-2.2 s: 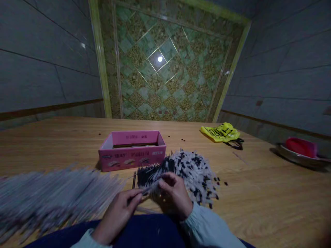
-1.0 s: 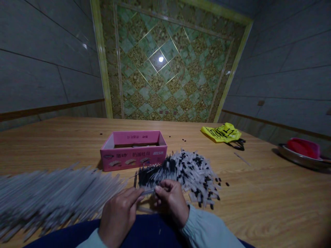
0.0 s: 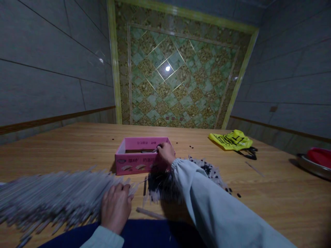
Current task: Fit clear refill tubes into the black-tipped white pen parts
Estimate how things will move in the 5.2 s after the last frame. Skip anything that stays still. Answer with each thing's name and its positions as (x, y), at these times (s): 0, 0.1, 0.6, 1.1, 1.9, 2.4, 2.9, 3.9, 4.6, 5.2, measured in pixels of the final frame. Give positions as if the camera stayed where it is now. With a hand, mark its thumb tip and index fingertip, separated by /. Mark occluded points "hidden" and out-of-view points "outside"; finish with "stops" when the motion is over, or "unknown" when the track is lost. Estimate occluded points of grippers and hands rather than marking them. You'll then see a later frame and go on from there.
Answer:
thin black ink refill: hidden hidden (160, 174) hidden hidden (161, 194) (162, 193) hidden hidden hidden
left hand: (129, 194)/(130, 188) (128, 194)/(129, 189) (129, 195)/(127, 199) (137, 183)/(137, 176) (142, 185)/(140, 182) (134, 184)/(135, 182) (133, 185)/(134, 182) (132, 188)/(134, 181) (134, 189)/(135, 182) (135, 189)/(136, 182)
right hand: (159, 147)/(158, 148) (157, 148)/(157, 151) (164, 175)/(162, 174) (175, 198)/(175, 198) (176, 201)/(177, 205) (182, 197)/(185, 202) (182, 195)/(185, 201) (184, 212)/(183, 212) (173, 214)/(173, 211) (191, 189)/(191, 188)

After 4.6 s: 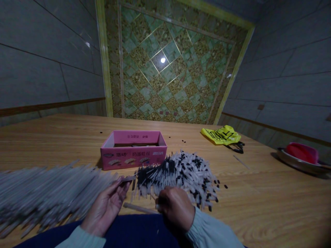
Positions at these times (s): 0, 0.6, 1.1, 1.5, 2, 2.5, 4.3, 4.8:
translucent white pen barrel: (124, 180) (126, 180) (127, 182) (131, 184) (132, 185) (134, 185) (130, 186) (133, 187)
small black-tipped white pen part: hidden hidden (172, 181) (150, 193) (152, 194) stops
left hand: (121, 184)/(122, 177) (123, 184)/(123, 176) (125, 184)/(126, 178) (134, 185)/(133, 180) (136, 185)/(133, 181) (138, 186)/(135, 182) unknown
right hand: (162, 208)/(162, 204) (181, 183)/(182, 181) (170, 185)/(170, 183) (153, 196)/(155, 189) (153, 195)/(156, 191) (151, 198)/(154, 193) (152, 192)/(152, 195) (155, 188)/(152, 204)

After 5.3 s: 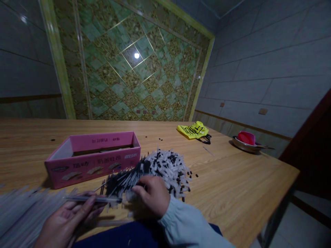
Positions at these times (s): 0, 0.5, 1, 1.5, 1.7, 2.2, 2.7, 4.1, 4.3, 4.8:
translucent white pen barrel: (94, 199) (95, 199) (95, 199) (97, 198) (107, 203) (113, 203) (111, 196) (117, 202) (117, 204) (118, 205)
small translucent pen tip: hidden hidden hidden (142, 178) (134, 185) (133, 186) (130, 180) (132, 192) hidden hidden
left hand: (101, 201)/(96, 197) (101, 199)/(100, 196) (102, 199)/(100, 196) (104, 200)/(107, 189) (111, 208)/(117, 195) (113, 210)/(119, 198) (108, 205)/(112, 194) (114, 210)/(120, 199) (115, 211)/(122, 201) (114, 213)/(121, 203)
right hand: (135, 189)/(138, 191) (156, 173)/(155, 173) (156, 175)/(154, 172) (142, 176)/(142, 174) (136, 183)/(138, 182) (136, 184)/(135, 183) (134, 189)/(131, 180) (130, 193)/(130, 190) (130, 196)/(128, 194) (130, 198)/(126, 202)

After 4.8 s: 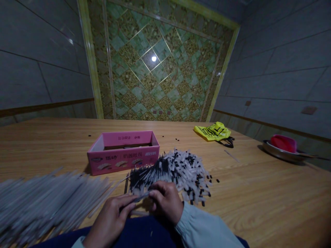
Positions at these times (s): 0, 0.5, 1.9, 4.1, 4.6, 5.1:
translucent white pen barrel: (141, 197) (141, 197) (139, 199) (125, 207) (125, 205) (139, 162)
small black-tipped white pen part: hidden hidden hidden (102, 212) (102, 210) (122, 156)
left hand: (137, 203)/(143, 196) (137, 203)/(143, 196) (134, 199)/(138, 184) unknown
right hand: (151, 192)/(148, 196) (150, 190)/(150, 196) (145, 193)/(148, 200) (143, 200)/(148, 204) (143, 199)/(147, 203) (156, 163)/(156, 171)

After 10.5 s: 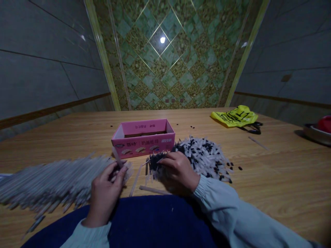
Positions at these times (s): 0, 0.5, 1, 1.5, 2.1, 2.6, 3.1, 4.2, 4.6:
translucent white pen barrel: (118, 161) (136, 169) (141, 173) (150, 179) (141, 173) (141, 174) (143, 175) (147, 180) (149, 182)
thin black ink refill: (157, 163) (171, 162) (168, 167) (157, 179) (143, 173) (143, 174) (144, 175) (148, 180) (150, 182)
small black-tipped white pen part: hidden hidden hidden hidden hidden hidden (170, 172) (166, 177) (169, 182)
left hand: (126, 168)/(124, 163) (140, 172)/(141, 168) (144, 177)/(145, 172) (151, 178)/(150, 176) (142, 175)/(141, 173) (145, 175)/(143, 173) (151, 176)/(149, 174) (156, 178)/(154, 178) (158, 181)/(156, 180)
right hand: (166, 166)/(160, 165) (195, 157)/(192, 155) (191, 163)/(188, 161) (173, 177)/(169, 168) (193, 164)/(192, 165) (193, 165)/(193, 165) (172, 172)/(170, 170) (167, 179)/(168, 178) (170, 173)/(172, 191)

